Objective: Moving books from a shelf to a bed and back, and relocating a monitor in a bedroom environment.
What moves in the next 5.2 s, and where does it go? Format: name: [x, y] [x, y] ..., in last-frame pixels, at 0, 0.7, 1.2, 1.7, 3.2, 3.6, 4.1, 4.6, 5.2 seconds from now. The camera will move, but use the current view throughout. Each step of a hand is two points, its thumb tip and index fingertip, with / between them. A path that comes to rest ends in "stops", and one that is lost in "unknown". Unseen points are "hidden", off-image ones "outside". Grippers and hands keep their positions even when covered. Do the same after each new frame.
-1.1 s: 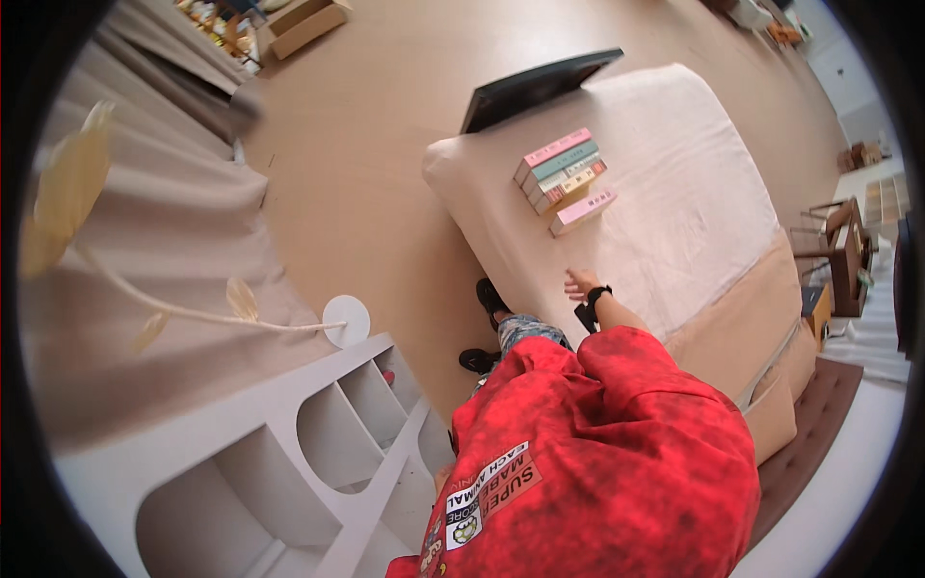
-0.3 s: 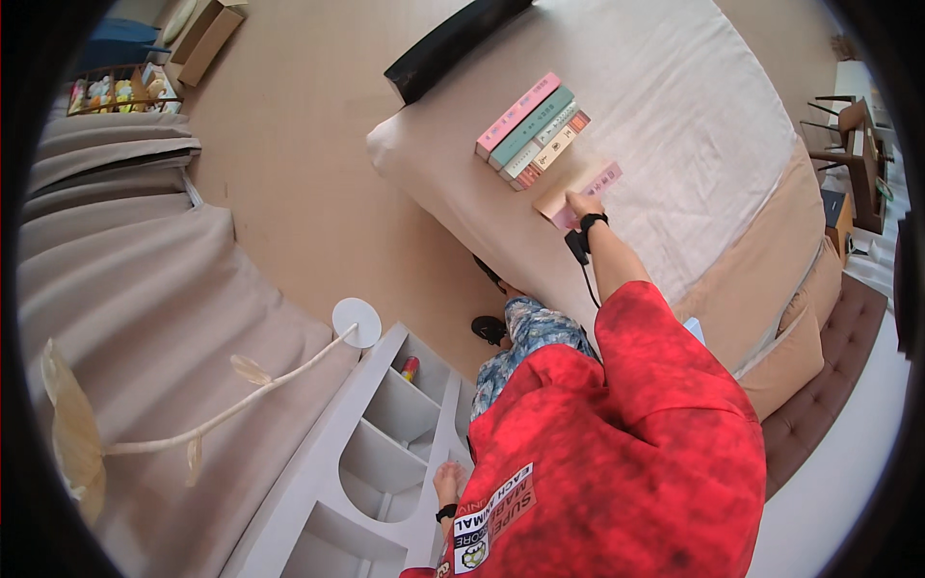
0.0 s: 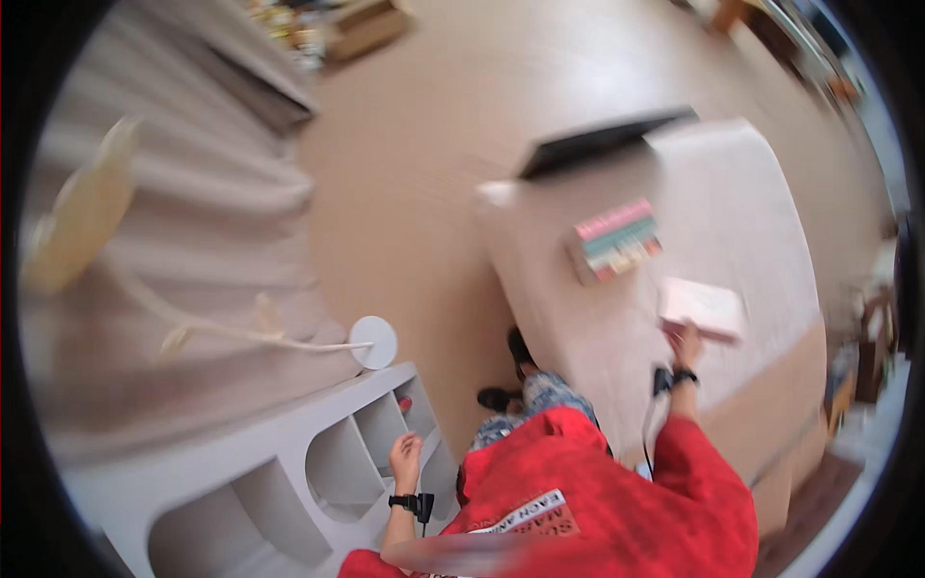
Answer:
yellow book with red and cream spine: [622, 264] [622, 264] [622, 264] [622, 264] [622, 264] [622, 264] [622, 264] [629, 282] [634, 336]

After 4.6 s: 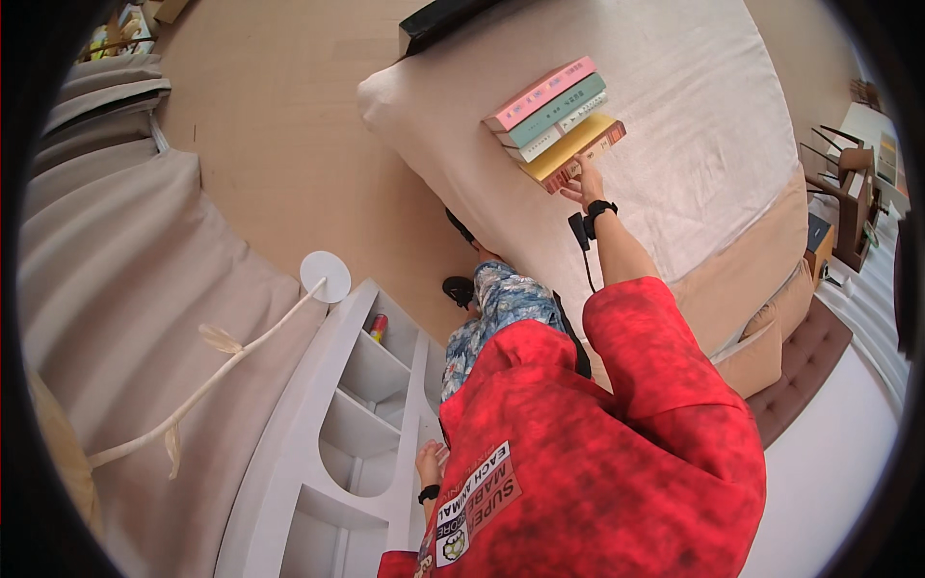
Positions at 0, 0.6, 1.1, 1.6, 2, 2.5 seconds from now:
yellow book with red and cream spine: [575, 153] [595, 221] [365, 448] [332, 554] [333, 548] [332, 544]
left hand: [433, 441]/[434, 439] [434, 413]/[430, 407] [407, 457]/[390, 450] [408, 497]/[396, 495] [436, 493]/[421, 492] [431, 491]/[417, 489]
right hand: [577, 156]/[575, 163] [608, 225]/[620, 219] [404, 418]/[381, 411] [351, 525]/[337, 521] [354, 521]/[339, 519] [357, 517]/[338, 514]

